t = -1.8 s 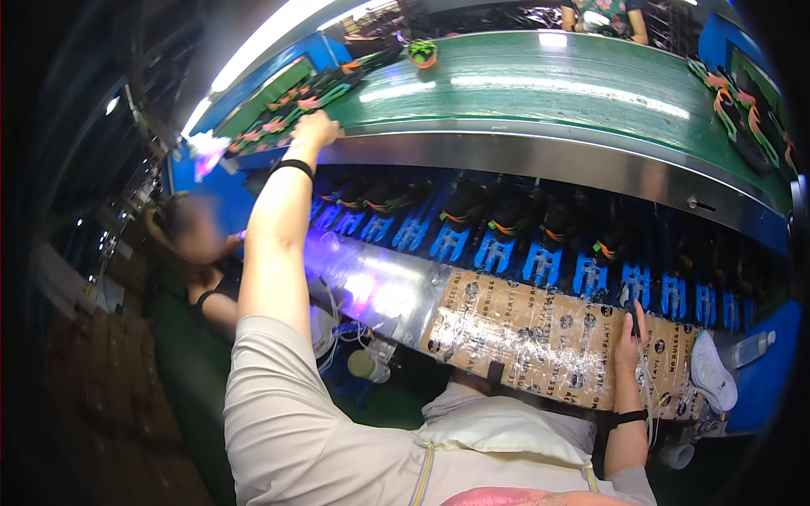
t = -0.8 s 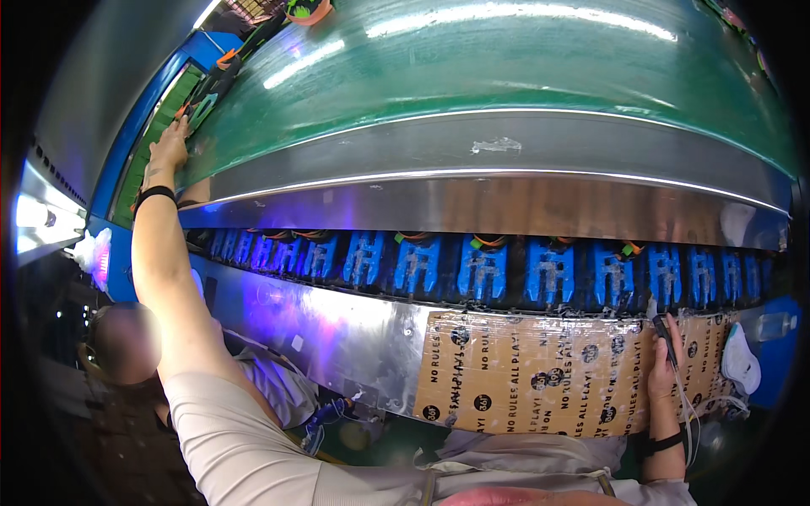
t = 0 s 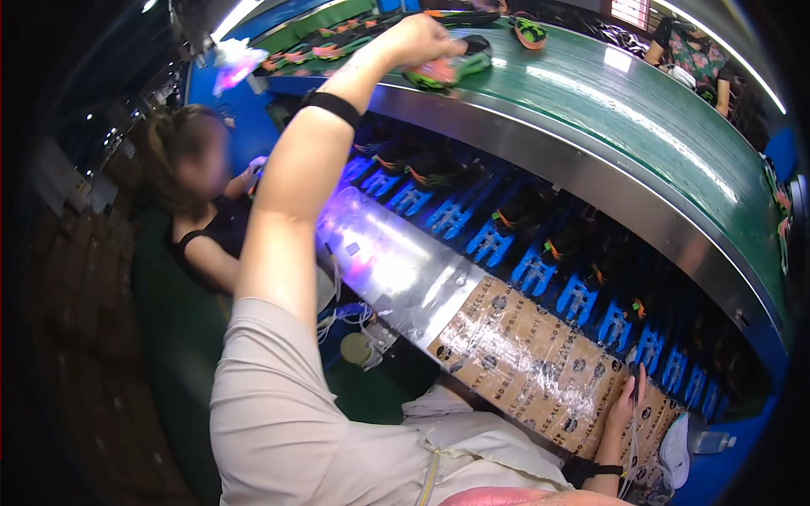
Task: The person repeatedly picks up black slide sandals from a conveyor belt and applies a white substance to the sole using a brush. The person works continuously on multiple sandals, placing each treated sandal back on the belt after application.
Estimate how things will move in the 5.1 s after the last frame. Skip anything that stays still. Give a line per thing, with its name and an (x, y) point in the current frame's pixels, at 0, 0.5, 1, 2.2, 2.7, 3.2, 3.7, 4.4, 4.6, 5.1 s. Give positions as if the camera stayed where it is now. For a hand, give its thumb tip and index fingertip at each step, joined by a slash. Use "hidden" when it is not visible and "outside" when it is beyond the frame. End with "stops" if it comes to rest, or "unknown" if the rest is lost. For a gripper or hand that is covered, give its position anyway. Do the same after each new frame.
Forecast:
black glue brush with feed tube: (633, 376) (640, 365) (601, 387) (561, 405) (579, 354) (549, 378) (526, 408) (557, 387) (564, 384) (548, 400)
black sole with orange-green trim: (448, 65) (492, 108) (519, 336) (529, 343) (531, 360) (514, 334) (510, 305) (559, 304) (574, 311) (577, 323)
left hand: (457, 46)/(444, 53) (497, 116)/(491, 103) (495, 300)/(541, 319) (506, 307)/(546, 318) (508, 318)/(548, 324) (484, 293)/(533, 291) (461, 265)/(539, 277) (513, 237)/(602, 287) (580, 247)/(613, 275) (615, 303)/(600, 313)
right hand: (634, 376)/(642, 363) (639, 363)/(642, 353) (601, 389)/(602, 378) (543, 411)/(544, 395) (569, 358)/(572, 340) (535, 388)/(542, 369) (511, 417)/(513, 397) (535, 397)/(538, 380) (546, 395)/(548, 370) (535, 410)/(530, 393)

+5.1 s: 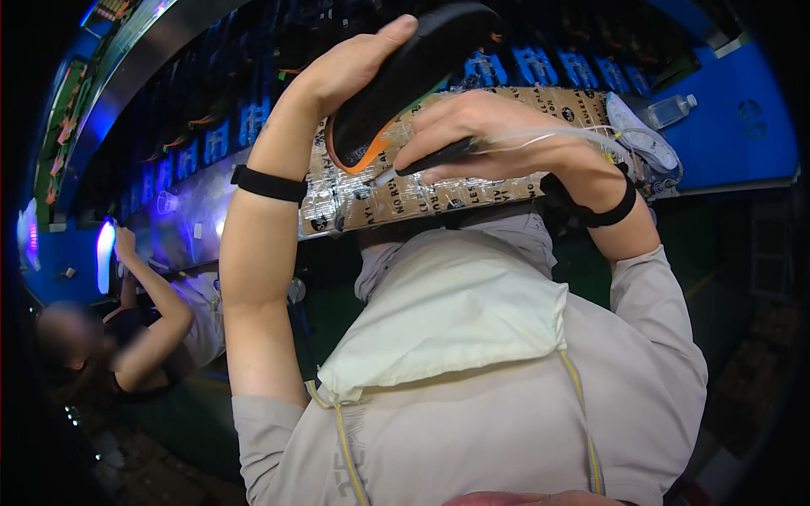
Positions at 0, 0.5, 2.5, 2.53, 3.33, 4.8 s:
black glue brush with feed tube: (433, 159) (482, 112) (389, 121) (396, 111) (415, 172) (448, 173)
black sole with orange-green trim: (405, 81) (337, 180) (342, 132) (342, 133) (290, 114) (387, 87)
left hand: (413, 24)/(420, 54) (274, 170)/(347, 165) (324, 135)/(371, 100) (325, 133)/(370, 99) (288, 129)/(342, 88) (355, 51)/(393, 51)
right hand: (430, 181)/(404, 169) (477, 113)/(468, 105) (383, 141)/(367, 118) (383, 142)/(367, 120) (400, 198)/(385, 185) (443, 205)/(415, 188)

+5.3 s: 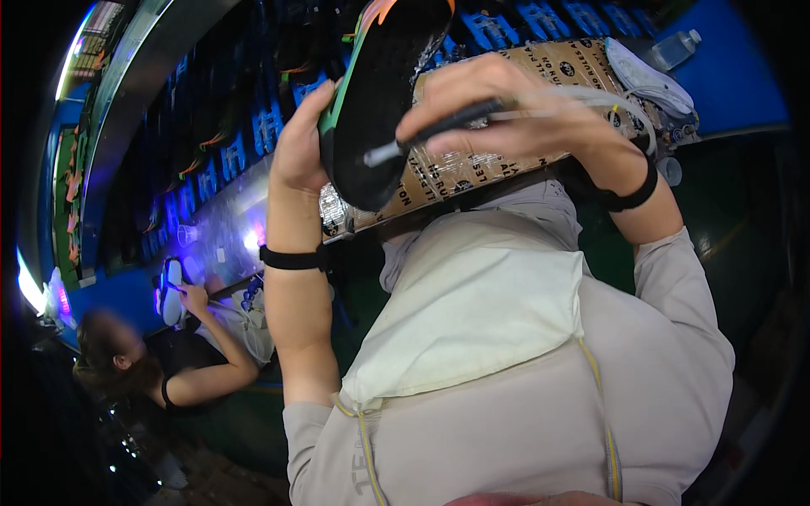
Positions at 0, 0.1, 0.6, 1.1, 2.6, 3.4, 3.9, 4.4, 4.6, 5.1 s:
black glue brush with feed tube: (437, 129) (439, 88) (413, 163) (446, 85) (496, 82) (510, 86) (501, 87) (497, 84) (502, 79) (429, 90)
black sole with orange-green trim: (380, 99) (384, 112) (365, 122) (371, 122) hidden hidden hidden hidden hidden hidden
black sole with orange-green trim: hidden hidden hidden hidden hidden (77, 159) (81, 161) (83, 161) (87, 143) (344, 144)
left hand: (325, 83)/(373, 72) (331, 105)/(386, 93) (314, 131)/(361, 107) (330, 143)/(343, 104) unknown
right hand: (432, 157)/(411, 133) (427, 110)/(414, 95) (412, 175)/(387, 162) (431, 90)/(429, 91) (492, 87)/(493, 72) (503, 87)/(500, 72) (500, 93)/(497, 76) (492, 90)/(489, 74) (496, 82)/(492, 73) (428, 91)/(415, 82)

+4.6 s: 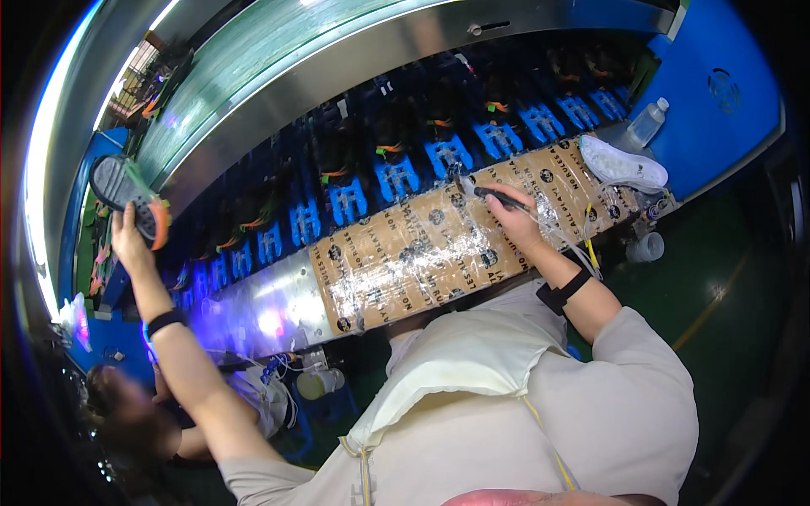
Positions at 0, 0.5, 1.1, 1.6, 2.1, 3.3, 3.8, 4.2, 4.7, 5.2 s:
black glue brush with feed tube: (494, 195) (431, 219) (385, 226) (408, 265) (374, 249) (385, 305) (388, 284) (400, 307) (434, 223) (385, 214)
black sole with orange-green trim: (130, 201) (365, 257) (392, 271) (376, 265) (382, 275) (268, 250) (348, 214) (369, 211) (342, 288) (378, 261)
left hand: (127, 205)/(129, 198) (318, 259)/(362, 227) (347, 259)/(378, 232) (325, 262)/(361, 229) (326, 264)/(366, 227) (212, 280)/(279, 201) (279, 168)/(330, 149) (328, 159)/(362, 171) (299, 293)/(357, 280) (348, 273)/(393, 249)
right hand: (488, 199)/(485, 190) (430, 221)/(421, 213) (372, 232)/(368, 225) (399, 282)/(392, 270) (369, 264)/(357, 247) (384, 325)/(361, 311) (388, 300)/(361, 291) (401, 315)/(370, 311) (430, 228)/(418, 219) (369, 223)/(370, 214)

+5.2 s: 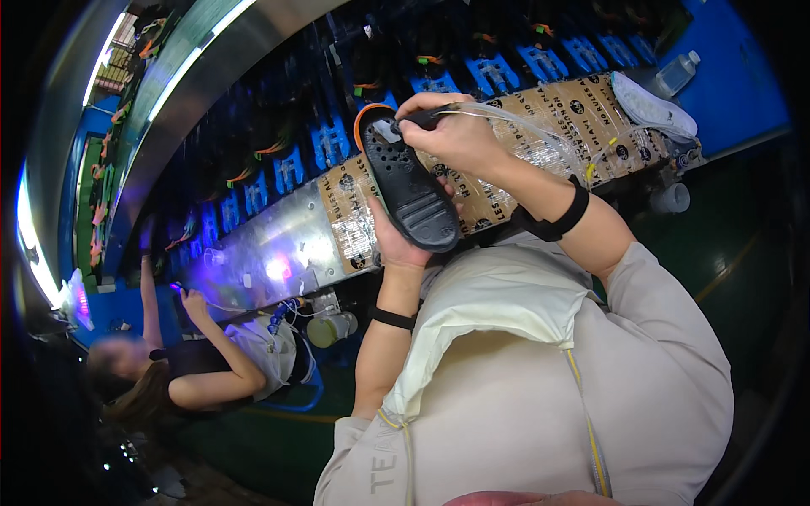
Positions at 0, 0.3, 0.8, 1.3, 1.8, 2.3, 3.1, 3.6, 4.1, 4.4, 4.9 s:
black glue brush with feed tube: (421, 120) (405, 165) (382, 145) (380, 175) (395, 227) (405, 222) (430, 206) (443, 191) (454, 182) (454, 92) (448, 181)
black sole with orange-green trim: (406, 178) (397, 168) (390, 177) (365, 177) (325, 166) (298, 158) (291, 129) (383, 114) (398, 114) (389, 136) (382, 150)
left hand: (372, 193)/(423, 167) (367, 189)/(396, 161) (361, 194)/(391, 158) (342, 189)/(375, 145) (341, 199)/(381, 153) (297, 195)/(331, 144) (248, 176)/(322, 104) (319, 103)/(374, 91) (341, 103)/(384, 100) (338, 139)/(408, 132) (335, 161)/(376, 138)
right hand: (404, 128)/(403, 120) (397, 174)/(394, 163) (371, 156)/(359, 136) (376, 200)/(358, 186) (393, 241)/(369, 234) (406, 235)/(385, 228) (425, 234)/(403, 218) (439, 214)/(406, 201) (449, 204)/(424, 191) (441, 106)/(427, 84) (435, 211)/(414, 195)

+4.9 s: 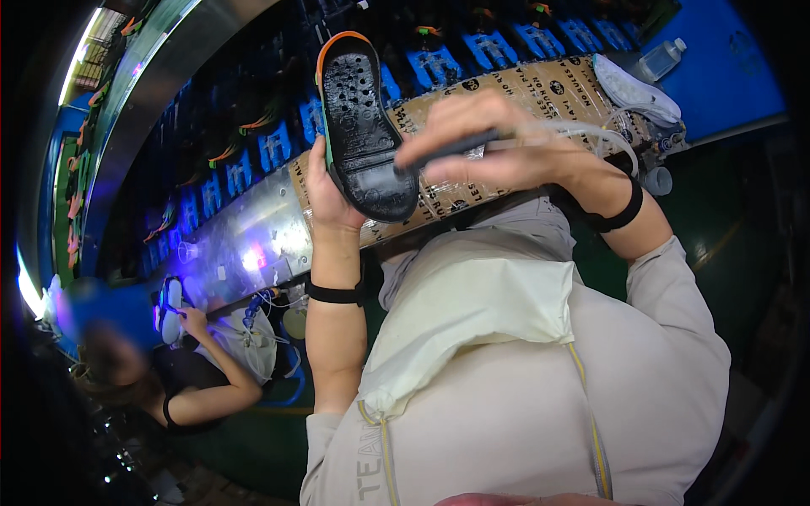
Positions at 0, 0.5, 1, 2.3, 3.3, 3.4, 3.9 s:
black glue brush with feed tube: (443, 149) (447, 125) (470, 101) (490, 118) (488, 124) (489, 122) (483, 112)
black sole with orange-green trim: (364, 129) (359, 129) (335, 155) outside stops
black sole with orange-green trim: hidden hidden hidden (64, 190) (77, 175) (86, 167) (83, 191)
left hand: (320, 135)/(364, 111) (324, 153)/(353, 127) (301, 171)/(339, 138) (144, 50)/(128, 56) (79, 196)/(79, 193) (80, 183)/(82, 184) (91, 193)/(98, 187)
right hand: (430, 180)/(408, 164) (438, 125)/(428, 118) (464, 106)/(458, 92) (485, 123)/(481, 108) (486, 132)/(482, 113) (483, 132)/(481, 112) (478, 118)/(477, 101)

